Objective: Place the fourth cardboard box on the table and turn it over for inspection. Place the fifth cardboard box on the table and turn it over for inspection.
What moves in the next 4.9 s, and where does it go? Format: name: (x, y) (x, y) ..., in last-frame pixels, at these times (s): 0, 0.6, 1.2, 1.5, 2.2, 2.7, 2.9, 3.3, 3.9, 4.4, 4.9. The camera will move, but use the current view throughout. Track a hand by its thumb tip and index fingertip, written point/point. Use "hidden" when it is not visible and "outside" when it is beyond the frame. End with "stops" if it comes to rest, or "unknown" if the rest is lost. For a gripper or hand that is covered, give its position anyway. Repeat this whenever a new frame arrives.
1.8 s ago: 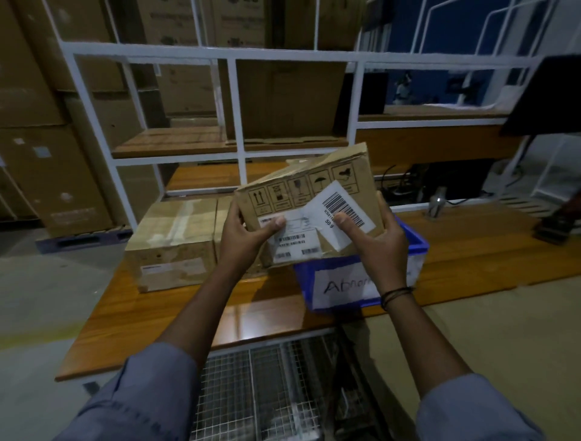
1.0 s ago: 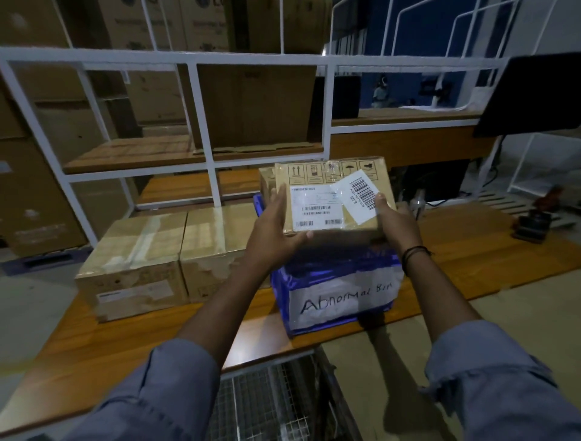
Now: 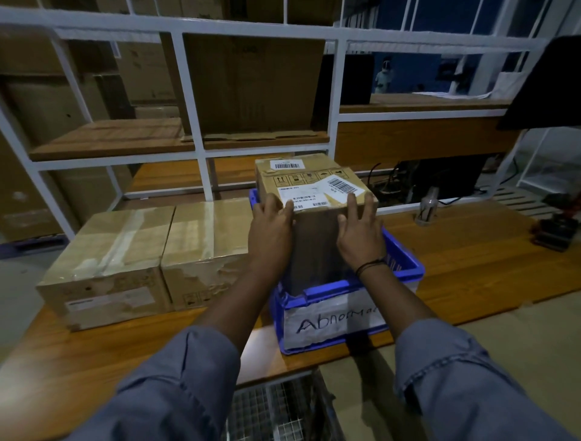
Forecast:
cardboard box with two white barcode labels: (318, 227) (316, 229) (332, 215) stops
left hand: (296, 228)/(289, 203) (292, 234)/(287, 194) (243, 255)/(225, 217) (155, 323)/(128, 290) outside outside outside unknown
right hand: (341, 217)/(351, 196) (329, 226)/(352, 196) (259, 229)/(277, 193) (173, 283)/(192, 240) outside outside outside outside outside outside outside

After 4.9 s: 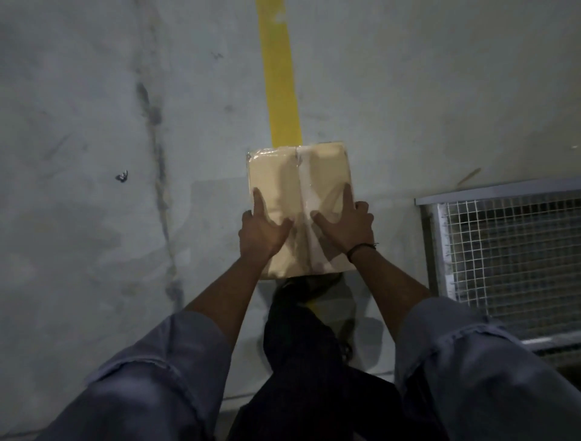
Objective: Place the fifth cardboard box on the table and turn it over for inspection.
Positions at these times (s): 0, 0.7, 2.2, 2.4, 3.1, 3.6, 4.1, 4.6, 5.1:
cardboard box with glossy clear tape: (301, 211) (433, 71) outside outside outside hidden hidden hidden outside

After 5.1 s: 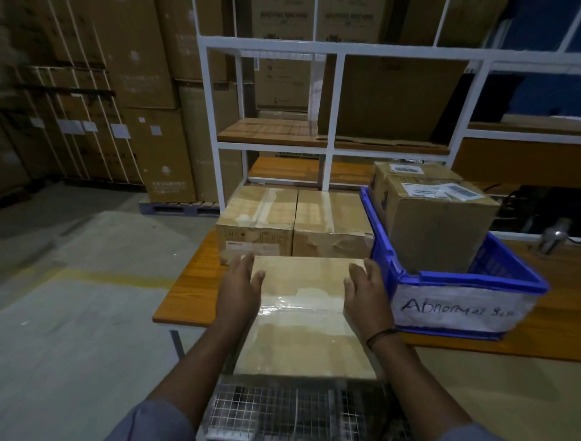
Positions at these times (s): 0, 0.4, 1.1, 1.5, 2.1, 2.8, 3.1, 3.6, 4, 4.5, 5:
cardboard box with glossy clear tape: (306, 318) (301, 313) (303, 315) (301, 310) (307, 275) (305, 273) (306, 276) (305, 269) (299, 280) (297, 282) (304, 286)
left hand: (265, 271)/(258, 251) (272, 277)/(262, 254) (283, 346)/(266, 268) (286, 330)/(268, 271) (274, 240)/(252, 219) (280, 272)/(249, 229) (266, 256)/(242, 220) (274, 271)/(246, 236) (267, 259)/(248, 243) (275, 285)/(247, 262) (281, 297)/(241, 268)
right hand: (346, 278)/(349, 266) (343, 270)/(345, 261) (320, 329)/(339, 276) (326, 332)/(335, 277) (347, 244)/(358, 240) (334, 270)/(349, 238) (345, 258)/(361, 236) (328, 285)/(359, 247) (333, 269)/(344, 258) (325, 288)/(335, 276) (334, 295)/(346, 278)

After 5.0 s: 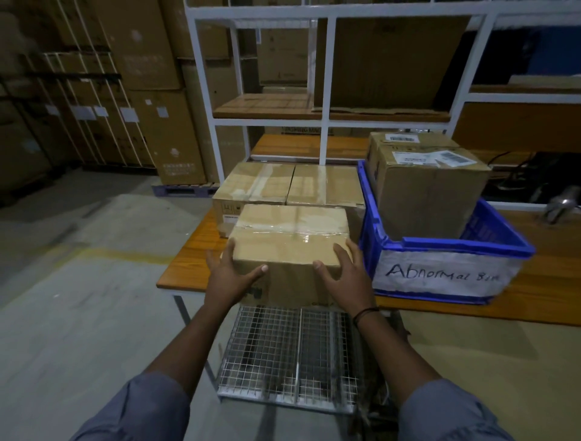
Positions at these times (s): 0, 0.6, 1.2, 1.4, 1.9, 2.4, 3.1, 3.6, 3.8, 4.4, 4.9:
cardboard box with glossy clear tape: (290, 256) (279, 263) (276, 245) (280, 246) (269, 244) (271, 219) (246, 239) (273, 260) (284, 260) (287, 255) (289, 253)
left hand: (268, 265)/(232, 240) (316, 303)/(254, 269) (204, 208)/(238, 217) (213, 207)/(244, 216) (215, 186)/(237, 194) (212, 178)/(228, 183) (197, 230)/(211, 215) (235, 228)/(242, 225) (248, 248)/(249, 238) (269, 251)/(261, 230) (279, 247)/(273, 226)
right hand: (318, 263)/(333, 248) (341, 226)/(349, 223) (334, 186)/(329, 202) (352, 190)/(334, 210) (333, 198)/(332, 206) (353, 190)/(335, 203) (299, 257)/(309, 202) (244, 286)/(257, 244) (249, 280)/(261, 249) (285, 249)/(302, 235) (284, 250)/(294, 232)

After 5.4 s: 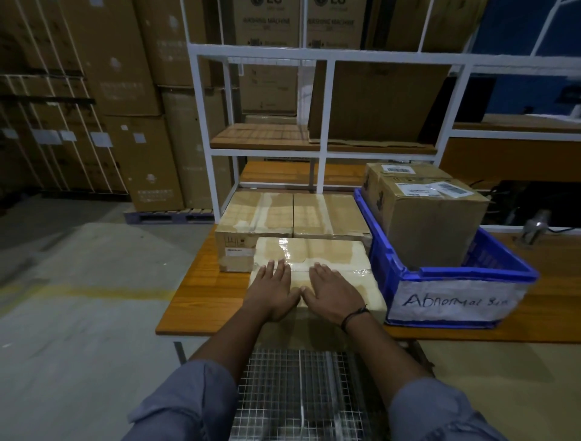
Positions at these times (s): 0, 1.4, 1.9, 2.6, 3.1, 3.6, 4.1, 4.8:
cardboard box with glossy clear tape: (314, 290) (314, 290) (314, 290) (314, 290) (314, 290) (314, 290) (313, 293) (306, 269)
left hand: (299, 286)/(287, 262) (294, 291)/(284, 266) (297, 286)/(287, 261) (296, 287)/(284, 263) (295, 287)/(282, 263) (297, 284)/(282, 259) (289, 285)/(263, 268) (286, 241)/(267, 215)
right hand: (303, 286)/(312, 264) (308, 291)/(313, 269) (310, 285)/(315, 264) (309, 286)/(317, 266) (308, 285)/(324, 264) (316, 281)/(334, 261) (338, 286)/(360, 274) (322, 242)/(342, 221)

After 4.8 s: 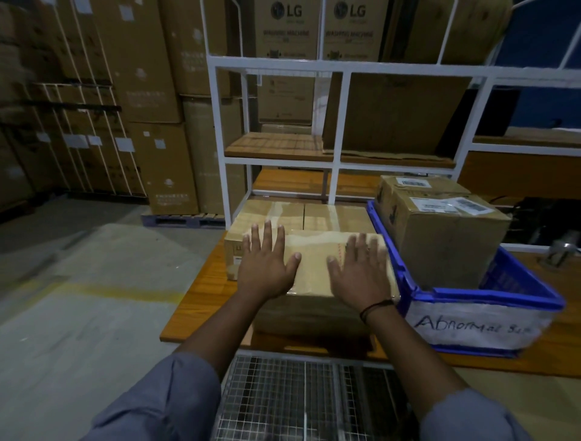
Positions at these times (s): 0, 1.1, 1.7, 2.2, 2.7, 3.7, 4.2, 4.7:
cardboard box with glossy clear tape: (316, 282) (319, 280) (319, 280) (319, 280) (319, 280) (324, 291) stops
left hand: (296, 251)/(278, 223) (298, 245)/(281, 220) (298, 247)/(280, 222) (298, 248)/(280, 222) (297, 249)/(279, 222) (291, 276)/(269, 243) (295, 281)/(278, 253) (296, 280)/(278, 252)
right hand: (334, 254)/(355, 233) (312, 259)/(326, 234) (321, 260)/(338, 235) (332, 259)/(352, 234) (340, 257)/(362, 235) (365, 279)/(390, 259) (316, 291)/(339, 263) (303, 295)/(321, 266)

